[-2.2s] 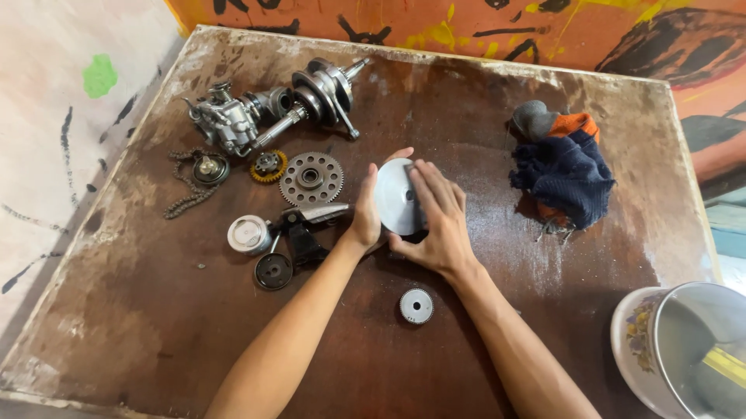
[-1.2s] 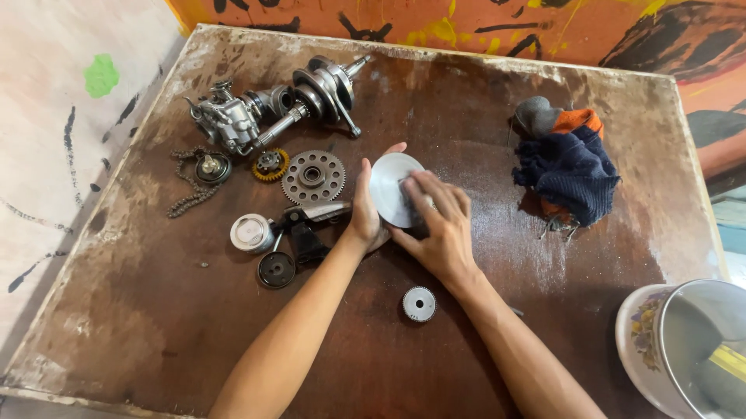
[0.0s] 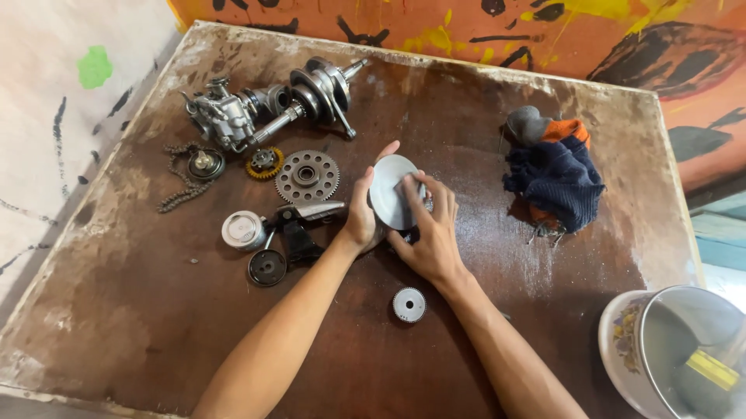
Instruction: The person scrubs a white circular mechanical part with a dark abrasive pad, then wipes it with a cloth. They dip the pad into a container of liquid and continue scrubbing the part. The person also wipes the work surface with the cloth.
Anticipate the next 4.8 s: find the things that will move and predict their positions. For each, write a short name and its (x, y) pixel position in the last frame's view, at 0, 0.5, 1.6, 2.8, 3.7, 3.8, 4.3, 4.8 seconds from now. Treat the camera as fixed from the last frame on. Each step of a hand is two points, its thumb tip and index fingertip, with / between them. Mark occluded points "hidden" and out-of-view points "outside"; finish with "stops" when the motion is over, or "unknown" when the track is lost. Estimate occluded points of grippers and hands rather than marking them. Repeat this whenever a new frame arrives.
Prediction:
dark abrasive pad: (407, 191) (403, 200) (418, 196) (413, 191) (382, 209) (386, 210) (410, 198) (408, 203)
left hand: (368, 167)/(398, 143) (366, 167)/(385, 142) (353, 168)/(408, 145) (351, 162)/(411, 150) (373, 173)/(420, 160) (369, 170)/(418, 159) (375, 173)/(426, 163) (369, 169)/(410, 152)
right hand: (396, 234)/(416, 176) (389, 238)/(408, 181) (398, 214)/(425, 167) (396, 221)/(406, 180) (390, 229)/(392, 184) (388, 233)/(387, 198) (404, 209)/(412, 179) (417, 213)/(411, 192)

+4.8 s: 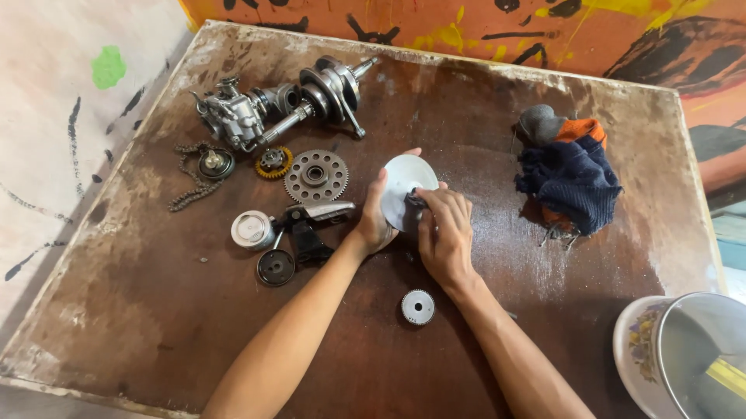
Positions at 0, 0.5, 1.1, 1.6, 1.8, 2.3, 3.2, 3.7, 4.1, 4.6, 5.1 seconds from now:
dark abrasive pad: (416, 203) (416, 196) (403, 203) (441, 194) (423, 201) (482, 188) hidden hidden (458, 192) (404, 197) (492, 236)
thin dark metal rod: (507, 313) (507, 313) (507, 313) (507, 313) (507, 313) (507, 313) (488, 235) (525, 211) (536, 224) stops
left hand: (377, 168)/(419, 151) (369, 168)/(425, 156) (374, 170)/(426, 159) (379, 168)/(430, 156) (377, 168)/(426, 154) (371, 163)/(418, 149) (362, 162)/(407, 146) (366, 165)/(411, 150) (368, 164)/(412, 151) (365, 162)/(407, 145) (385, 176)/(423, 152)
right hand: (426, 213)/(420, 191) (421, 203)/(421, 186) (410, 217)/(417, 184) (438, 202)/(444, 191) (439, 210)/(440, 196) (476, 188)/(489, 177) (487, 248)/(506, 241) (521, 213)/(541, 217) (447, 192)/(461, 178) (415, 212)/(409, 189) (424, 201)/(432, 163)

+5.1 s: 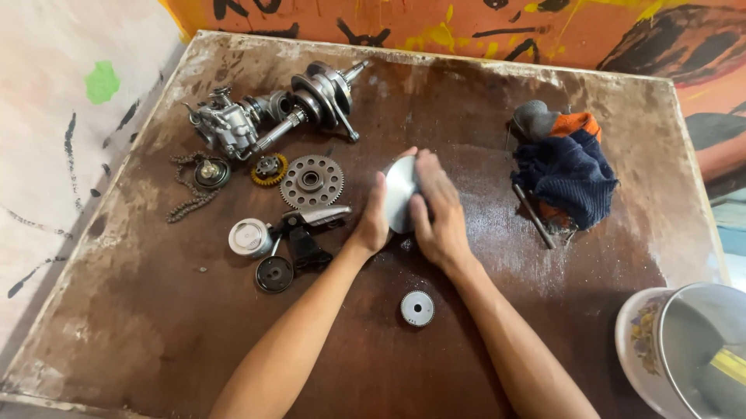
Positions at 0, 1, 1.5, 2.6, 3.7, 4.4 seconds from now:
dark abrasive pad: (486, 231) (701, 314) (689, 343) (619, 244) hidden (418, 200)
left hand: (375, 176)/(414, 149) (383, 173)/(419, 155) (392, 175)/(418, 158) (374, 165)/(410, 149) (372, 169)/(410, 161) (366, 178)/(396, 146)
right hand: (416, 199)/(422, 160) (709, 337)/(714, 316) (696, 354)/(692, 336) (592, 242)/(603, 234) (410, 208)/(412, 164) (410, 210)/(410, 170)

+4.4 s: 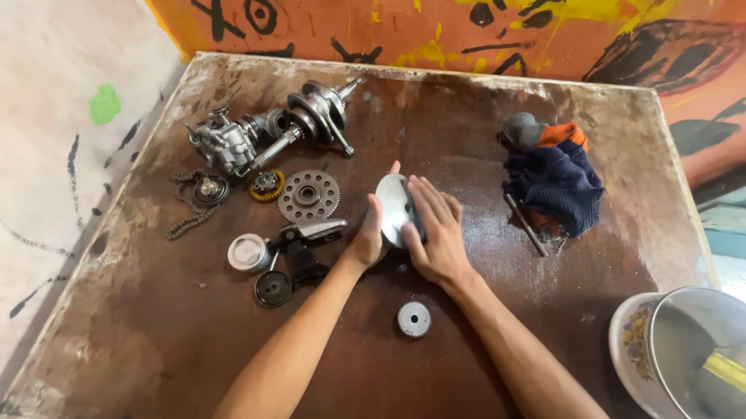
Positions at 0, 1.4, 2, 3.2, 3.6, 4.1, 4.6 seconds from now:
dark abrasive pad: (415, 219) hidden (408, 216) (402, 218) (396, 214) (407, 211) hidden
left hand: (363, 198)/(392, 164) (378, 203)/(416, 172) (363, 185)/(397, 162) (350, 186)/(401, 164) (352, 183)/(397, 162) (351, 179)/(400, 159) (346, 179)/(401, 161)
right hand: (407, 229)/(407, 189) (394, 260)/(399, 204) (398, 236)/(413, 191) (385, 243)/(396, 191) (381, 244)/(390, 190) (394, 230)/(406, 183) (379, 259)/(379, 210)

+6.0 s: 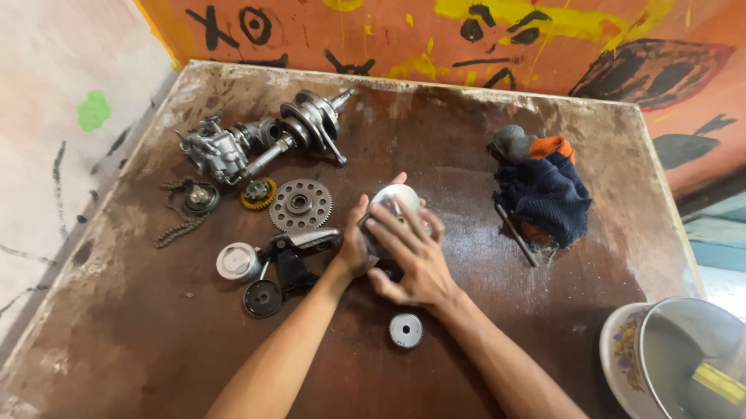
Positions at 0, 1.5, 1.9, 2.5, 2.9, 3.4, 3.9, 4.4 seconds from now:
silver-white pulley disc: (392, 216) (389, 216) (391, 222) (380, 215) (374, 209) (382, 210) stops
dark abrasive pad: (375, 234) (391, 223) (405, 224) (400, 222) (396, 226) (396, 216) (402, 215) (385, 226)
left hand: (361, 194)/(403, 177) (359, 199)/(400, 180) (352, 197)/(403, 180) (339, 193)/(380, 175) (331, 192)/(370, 171) (344, 187)/(384, 169) (352, 193)/(392, 174) (351, 191)/(391, 171)
right hand: (374, 262)/(377, 216) (384, 244)/(388, 201) (386, 237)/(398, 191) (395, 248)/(392, 218) (393, 248)/(391, 226) (387, 247)/(390, 207) (384, 241)/(391, 206) (385, 247)/(391, 210)

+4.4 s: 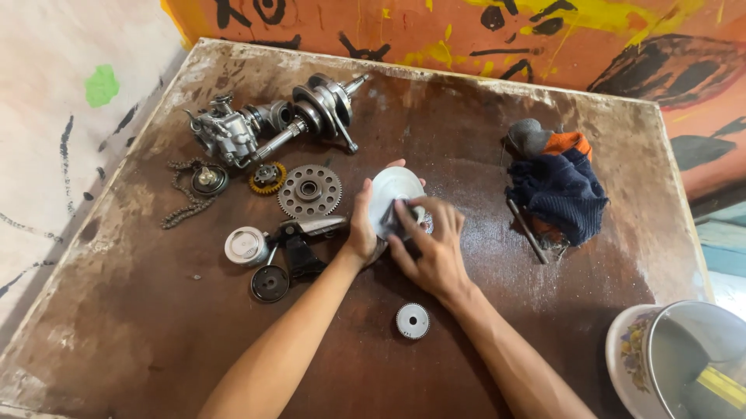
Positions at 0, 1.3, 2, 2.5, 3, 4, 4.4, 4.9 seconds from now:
silver-white pulley disc: (395, 201) (402, 208) (405, 212) (397, 206) (402, 210) (401, 206) (407, 214) (409, 208)
dark abrasive pad: (395, 218) (423, 210) (426, 210) (411, 206) (425, 195) (399, 214) (427, 219) (393, 210)
left hand: (363, 180)/(404, 162) (374, 185)/(411, 166) (384, 192)/(417, 171) (371, 182)/(407, 167) (379, 189)/(410, 170) (371, 185)/(413, 170) (382, 190)/(418, 170) (375, 188)/(420, 175)
right hand: (394, 239)/(402, 201) (426, 213)/(428, 202) (423, 212)/(435, 207) (408, 226)/(410, 208) (422, 212)/(425, 198) (399, 240)/(398, 200) (409, 227)/(417, 187) (385, 265)/(396, 214)

